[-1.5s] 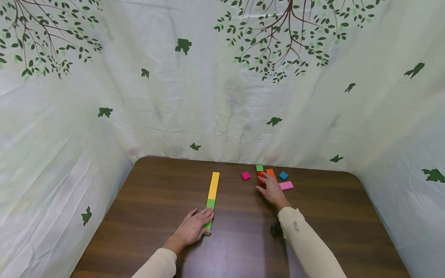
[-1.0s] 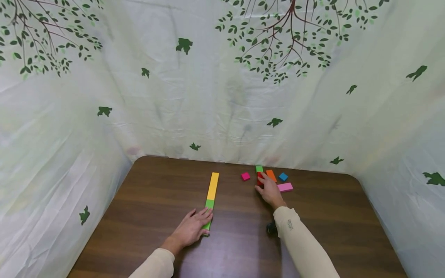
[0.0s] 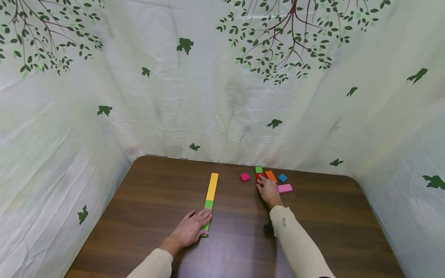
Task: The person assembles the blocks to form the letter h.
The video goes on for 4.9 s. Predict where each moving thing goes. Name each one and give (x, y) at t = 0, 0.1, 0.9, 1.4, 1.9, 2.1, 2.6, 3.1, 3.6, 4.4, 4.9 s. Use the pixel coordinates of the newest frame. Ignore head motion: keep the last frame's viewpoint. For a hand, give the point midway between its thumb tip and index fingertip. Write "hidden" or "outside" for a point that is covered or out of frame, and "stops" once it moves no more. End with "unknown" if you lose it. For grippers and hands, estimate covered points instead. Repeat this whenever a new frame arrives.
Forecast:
red rectangular block: (260, 178) (260, 178) (260, 184) (257, 194) (252, 208) (250, 213) (248, 219) (249, 221) (248, 225) stops
right hand: (250, 182) (249, 182) (250, 188) (248, 201) (243, 214) (240, 219) (238, 225) (240, 221) (238, 226) stops

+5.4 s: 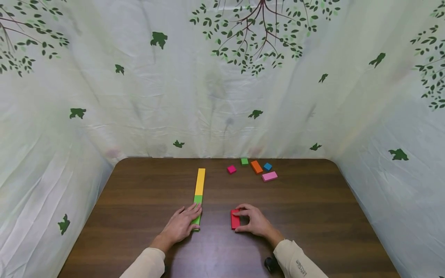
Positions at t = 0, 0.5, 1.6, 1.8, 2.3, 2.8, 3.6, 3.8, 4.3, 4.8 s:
light pink rectangular block: (270, 176) (270, 176) (268, 176) (266, 178) (253, 184) (243, 191) (235, 198) stops
right hand: (227, 222) (250, 189) (260, 177) (258, 178) (245, 186) (235, 194) (228, 200) stops

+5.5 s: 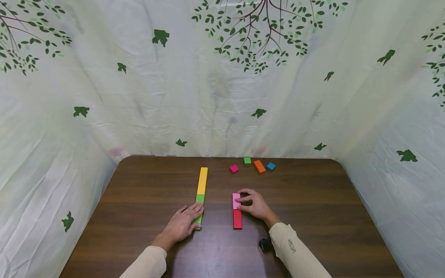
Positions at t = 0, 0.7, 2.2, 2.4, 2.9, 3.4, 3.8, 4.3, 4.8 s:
orange rectangular block: (259, 166) (259, 166) (259, 166) (259, 166) (259, 166) (258, 167) (256, 170) (249, 178) (242, 183)
right hand: (230, 203) (228, 206) (232, 198) (238, 189) (248, 170) (250, 168) (248, 172) (241, 180) (234, 185)

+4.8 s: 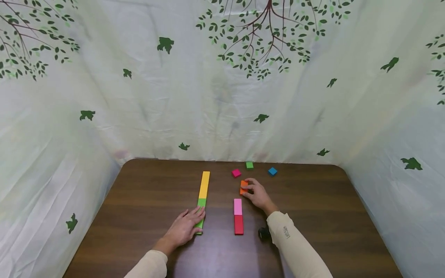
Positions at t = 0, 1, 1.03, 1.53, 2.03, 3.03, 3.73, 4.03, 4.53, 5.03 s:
right hand: (236, 190) (231, 190) (231, 190) (230, 190) (230, 191) (230, 192) (229, 208) (230, 208) unknown

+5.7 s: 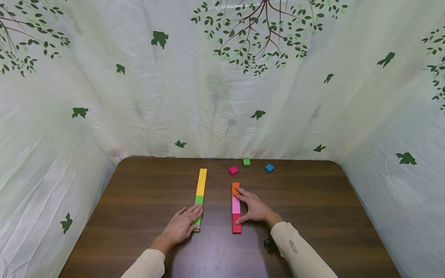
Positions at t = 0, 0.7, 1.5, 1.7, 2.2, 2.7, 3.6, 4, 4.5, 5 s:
orange rectangular block: (236, 190) (236, 190) (233, 189) (231, 188) (221, 187) (216, 186) (211, 186) stops

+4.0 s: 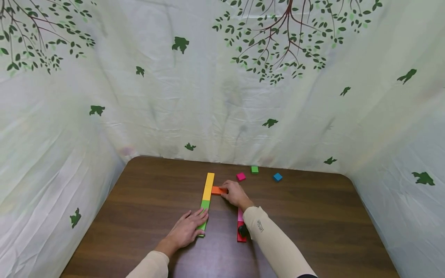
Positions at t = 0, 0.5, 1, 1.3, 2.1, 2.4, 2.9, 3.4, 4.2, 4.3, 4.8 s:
small green square block: (254, 169) (254, 169) (254, 169) (254, 169) (253, 182) (251, 187) (246, 189) (240, 190) (232, 191) stops
right hand: (214, 191) (224, 186) (248, 173) (249, 173) (246, 186) (244, 190) (241, 192) (234, 192) (226, 193) stops

